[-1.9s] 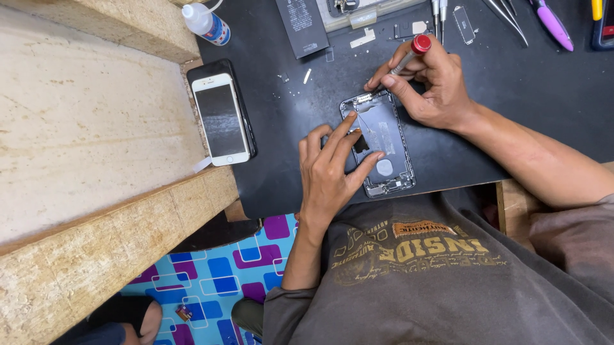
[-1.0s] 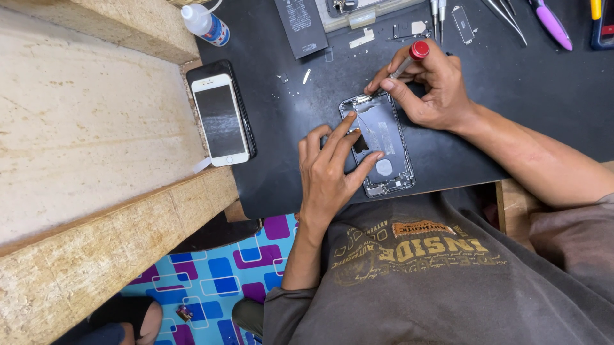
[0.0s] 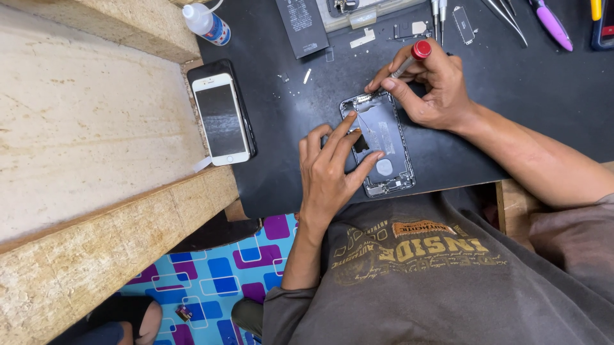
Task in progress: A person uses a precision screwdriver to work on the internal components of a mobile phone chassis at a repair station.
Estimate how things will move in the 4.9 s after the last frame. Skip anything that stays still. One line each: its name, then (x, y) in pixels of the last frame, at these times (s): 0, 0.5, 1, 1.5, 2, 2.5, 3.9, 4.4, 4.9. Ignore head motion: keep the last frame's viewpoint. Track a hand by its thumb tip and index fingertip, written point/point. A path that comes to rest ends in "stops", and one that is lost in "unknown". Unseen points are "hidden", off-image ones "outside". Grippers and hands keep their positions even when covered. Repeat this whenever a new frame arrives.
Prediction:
silver precision screwdriver with red cap: (401, 68) (401, 66) (403, 65) (401, 64) (401, 66) (404, 66) (410, 39) (409, 39) (407, 56)
left hand: (382, 151)/(359, 136) (381, 150)/(359, 136) (381, 151)/(359, 136) (383, 151)/(360, 134) (398, 149)/(365, 113) (396, 142)/(364, 107) (393, 150)/(362, 115) stops
right hand: (381, 78)/(394, 71) (381, 78)/(394, 69) (384, 74)/(397, 65) (381, 75)/(393, 65) (382, 77)/(394, 67) (385, 77)/(397, 67) (390, 47)/outside (390, 46)/outside (385, 68)/(428, 17)

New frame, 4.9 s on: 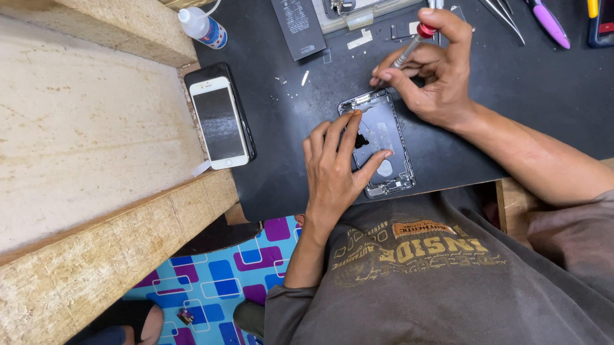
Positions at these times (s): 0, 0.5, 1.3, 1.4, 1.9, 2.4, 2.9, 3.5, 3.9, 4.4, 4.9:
silver precision screwdriver with red cap: (404, 57) (398, 60) (399, 60) (402, 56) (409, 45) (409, 46) (410, 45) (402, 47) (406, 44) (410, 37) (399, 70)
left hand: (390, 150)/(360, 115) (389, 149)/(360, 115) (390, 151)/(360, 115) (390, 150)/(360, 115) (403, 141)/(369, 99) (401, 138)/(371, 104) (401, 134)/(370, 100) (398, 137)/(372, 104) (399, 131)/(370, 101) (398, 135)/(371, 104) (395, 138)/(369, 108)
right hand: (382, 69)/(423, 17) (378, 74)/(413, 25) (378, 73)/(414, 25) (381, 70)/(418, 17) (391, 55)/(434, 10) (390, 55)/(436, 10) (390, 53)/(435, 7) (381, 60)/(422, 5) (390, 49)/(433, 1) (389, 45)/outside (372, 80)/(387, 62)

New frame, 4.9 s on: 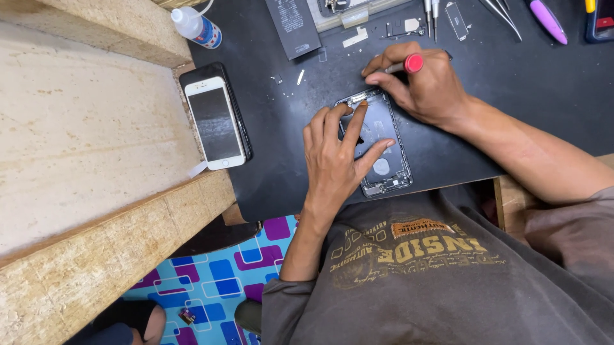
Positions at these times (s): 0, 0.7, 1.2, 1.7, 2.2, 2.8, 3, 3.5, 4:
silver precision screwdriver with red cap: (394, 69) (410, 65) (399, 74) (399, 73) (397, 74) stops
right hand: (367, 79)/(383, 61) (376, 75)/(383, 78) (368, 90)/(385, 78) (371, 88)/(387, 76) (368, 91)/(382, 76) stops

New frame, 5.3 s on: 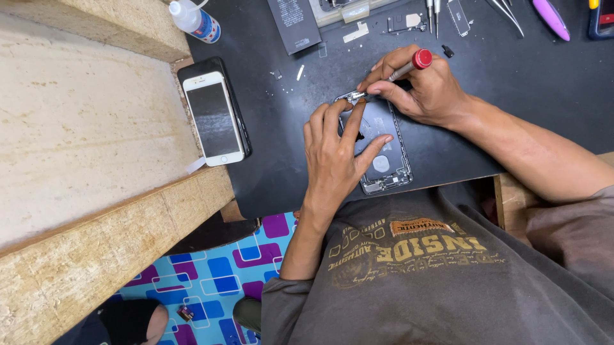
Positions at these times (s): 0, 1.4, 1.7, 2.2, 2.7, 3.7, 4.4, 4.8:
silver precision screwdriver with red cap: (399, 73) (401, 66) (399, 68) (401, 66) (421, 26) (402, 29) (408, 26) (408, 27)
right hand: (370, 90)/(385, 77) (372, 77)/(387, 72) (369, 81)/(384, 72) (370, 78)/(381, 74) (389, 29)/(403, 21) (379, 38)/outside (381, 32)/outside (382, 33)/outside

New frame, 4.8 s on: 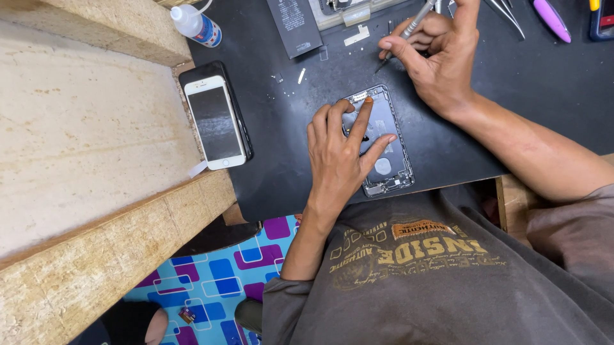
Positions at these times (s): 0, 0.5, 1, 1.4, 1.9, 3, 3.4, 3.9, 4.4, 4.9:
silver precision screwdriver with red cap: (409, 31) (398, 62) (394, 66) (392, 70) (378, 83) (370, 85) (370, 87) (370, 84) (372, 84) (437, 22)
left hand: (394, 134)/(370, 102) (394, 133)/(369, 102) (394, 134)/(369, 102) (394, 134)/(368, 103) (395, 135)/(370, 104) (394, 134)/(371, 99) (394, 135)/(368, 105) (393, 135)/(369, 101) (394, 137)/(370, 100) (366, 145)/(357, 131)
right hand: (383, 37)/outside (369, 79)/(414, 31) (368, 82)/(408, 37) (367, 87)/(402, 43) (371, 86)/(379, 61) (366, 88)/(361, 68) (363, 92)/(358, 71) (365, 88)/(360, 67) (363, 89)/(364, 66) (413, 35)/(417, 39)

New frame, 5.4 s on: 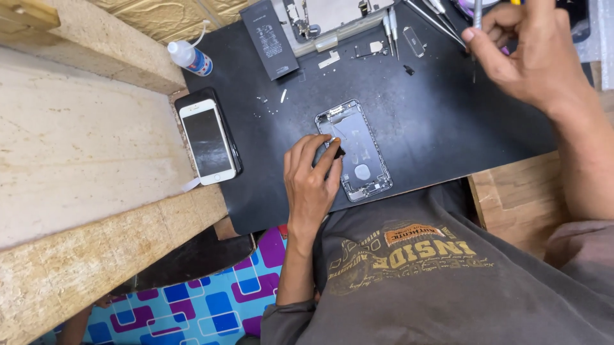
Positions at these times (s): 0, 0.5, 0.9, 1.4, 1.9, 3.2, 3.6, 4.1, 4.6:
silver precision screwdriver with red cap: (478, 21) (470, 34) (458, 24) (462, 45) stops
left hand: (336, 155)/(338, 142) (357, 161)/(339, 144) (343, 156)/(337, 144) (346, 157)/(336, 145) (346, 158)/(333, 142) (345, 156)/(332, 140) (356, 157)/(333, 143) (361, 156)/(332, 142) (369, 162)/(332, 125)
right hand: (469, 31)/(505, 14) (464, 42)/(468, 30) (461, 40)/(464, 32) (373, 135)/(362, 110) (362, 128)/(356, 107) (339, 142)/(324, 119) (372, 125)/(361, 108) (358, 135)/(355, 107) (356, 131)/(355, 106)

